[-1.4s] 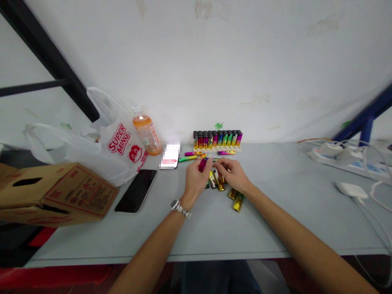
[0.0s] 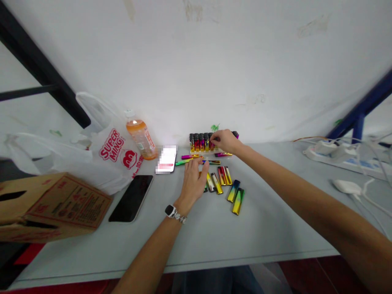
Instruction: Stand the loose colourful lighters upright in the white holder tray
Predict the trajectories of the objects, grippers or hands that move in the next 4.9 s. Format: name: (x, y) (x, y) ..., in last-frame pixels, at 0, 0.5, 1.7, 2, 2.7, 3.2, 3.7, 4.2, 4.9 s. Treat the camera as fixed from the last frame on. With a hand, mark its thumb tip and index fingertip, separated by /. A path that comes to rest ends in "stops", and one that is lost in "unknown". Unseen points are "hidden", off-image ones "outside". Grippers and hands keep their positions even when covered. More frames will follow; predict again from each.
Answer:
blue-gold lighter: (211, 163) (211, 163) (197, 165) (202, 163) (202, 170) (208, 168) (212, 167) (218, 144) (217, 143)
left hand: (207, 163)/(206, 162) (202, 164)/(201, 159) (207, 160)/(205, 160) (201, 155)/(208, 160) (200, 157)/(207, 176) unknown
right hand: (214, 141)/(210, 143) (215, 144)/(209, 140) (211, 167)/(211, 161) (215, 164)/(215, 164) (213, 168)/(213, 172) (212, 168)/(211, 169) (215, 159)/(215, 156) (219, 142)/(218, 141) (224, 152)/(219, 139)

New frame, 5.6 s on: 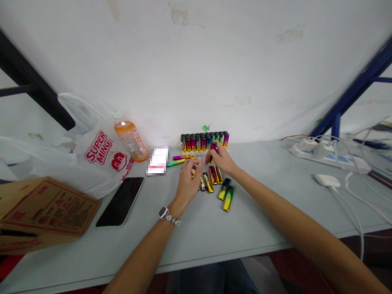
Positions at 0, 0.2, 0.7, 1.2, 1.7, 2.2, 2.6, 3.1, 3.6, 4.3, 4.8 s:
purple-gold lighter: (212, 151) (212, 153) (212, 165) (212, 166) (209, 165) (192, 160) (182, 147) stops
red-gold lighter: (184, 164) (184, 164) (184, 164) (184, 164) (184, 164) (184, 164) (184, 164) (184, 164) (184, 165) (208, 152) (219, 157)
left hand: (201, 164)/(203, 166) (199, 162)/(201, 165) (199, 163)/(201, 167) (200, 164)/(202, 169) (204, 164)/(202, 163) (188, 154)/(189, 151) (182, 144)/(186, 142) (181, 147)/(185, 143) (174, 158)/(181, 154) (184, 166)/(190, 165) (201, 162)/(207, 162)
right hand: (208, 152)/(208, 150) (207, 150)/(207, 154) (211, 157)/(210, 169) (211, 155)/(210, 170) (210, 154)/(208, 168) (200, 163)/(203, 158) (201, 164)/(203, 162) (201, 163)/(202, 166) (194, 168)/(186, 166) (203, 150)/(207, 152) (214, 156)/(216, 164)

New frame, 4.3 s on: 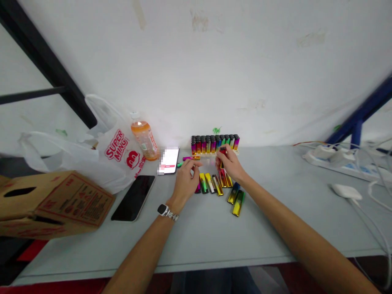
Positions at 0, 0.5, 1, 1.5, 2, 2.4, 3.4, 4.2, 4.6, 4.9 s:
red-gold lighter: (222, 154) (231, 161) (231, 163) (224, 164) (202, 147) stops
silver-gold lighter: (228, 179) (228, 179) (228, 179) (228, 179) (228, 179) (228, 179) (228, 172) (208, 159) (209, 167) (208, 167)
left hand: (196, 167)/(202, 167) (213, 164)/(219, 164) (212, 168)/(218, 169) (218, 164)/(220, 160) (206, 146)/(206, 144) (205, 145)/(206, 144) (206, 148)/(205, 138) (212, 155)/(213, 162) (215, 164)/(208, 174) (216, 161)/(210, 173)
right hand: (216, 153)/(219, 154) (226, 159)/(229, 167) (223, 159)/(227, 169) (218, 162)/(220, 169) (227, 155)/(225, 157) (226, 159)/(225, 164) (223, 169)/(226, 171) (225, 158)/(223, 163) (225, 159)/(221, 167) (226, 158)/(220, 169)

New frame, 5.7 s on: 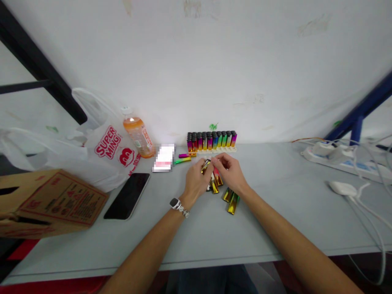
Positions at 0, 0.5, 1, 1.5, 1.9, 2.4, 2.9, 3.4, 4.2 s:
silver-gold lighter: (205, 166) (215, 163) (222, 141) stops
green-gold lighter: (233, 203) (233, 203) (233, 203) (233, 203) (233, 203) (223, 179) (226, 176) (226, 171) (199, 159)
blue-gold lighter: (228, 194) (228, 194) (228, 194) (228, 194) (228, 194) (218, 177) (220, 173) stops
red-gold lighter: (217, 176) (217, 176) (217, 176) (217, 176) (217, 176) (214, 166) (214, 162) stops
left hand: (212, 162)/(210, 171) (211, 163)/(216, 155) (220, 174)/(221, 167) (225, 181)/(222, 171) (214, 171)/(219, 169) (205, 164)/(211, 163) (208, 165)/(213, 165) (211, 164)/(213, 166) (207, 154)/(206, 159)
right hand: (212, 159)/(213, 163) (216, 158)/(215, 160) (226, 141)/(224, 140) (221, 139)/(217, 137) (218, 164)/(218, 152) (216, 158)/(215, 154) (224, 173)/(232, 174) (223, 168)/(229, 169) (212, 165)/(211, 168)

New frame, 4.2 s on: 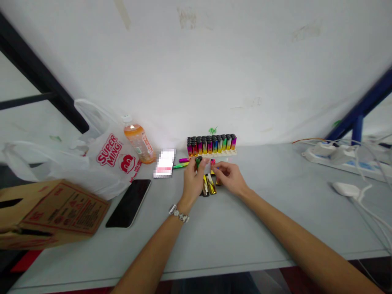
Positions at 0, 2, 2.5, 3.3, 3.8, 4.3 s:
green-gold lighter: (198, 164) (214, 173) (222, 167) (224, 145) stops
right hand: (211, 170)/(211, 173) (213, 168)/(215, 173) (229, 161)/(227, 161) (224, 144)/(222, 140) (225, 143)/(225, 143) (226, 144)/(224, 140)

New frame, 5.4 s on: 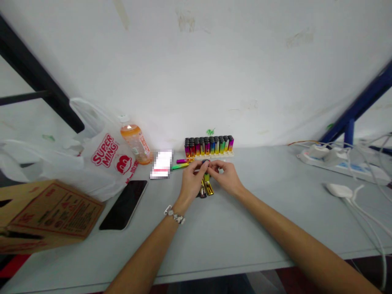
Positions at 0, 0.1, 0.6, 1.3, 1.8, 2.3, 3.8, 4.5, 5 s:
blue-gold lighter: (206, 167) (204, 165) (201, 172) (201, 173) (203, 173) (217, 171) (227, 146) stops
red-gold lighter: (209, 166) (209, 166) (209, 166) (209, 166) (209, 166) (209, 166) (209, 166) (216, 162) (218, 167)
left hand: (207, 161)/(207, 165) (206, 160)/(206, 163) (210, 166)/(208, 179) (210, 167)/(207, 180) (212, 168)/(208, 179) (215, 169)/(217, 163) (199, 164)/(206, 169) (202, 162)/(206, 165) (201, 161)/(208, 167)
right hand: (208, 167)/(208, 170) (210, 168)/(209, 168) (214, 169)/(214, 175) (213, 167)/(215, 179) (213, 166)/(216, 177) (215, 169)/(217, 172) (212, 159)/(217, 160) (211, 164)/(215, 162) (213, 162)/(216, 176)

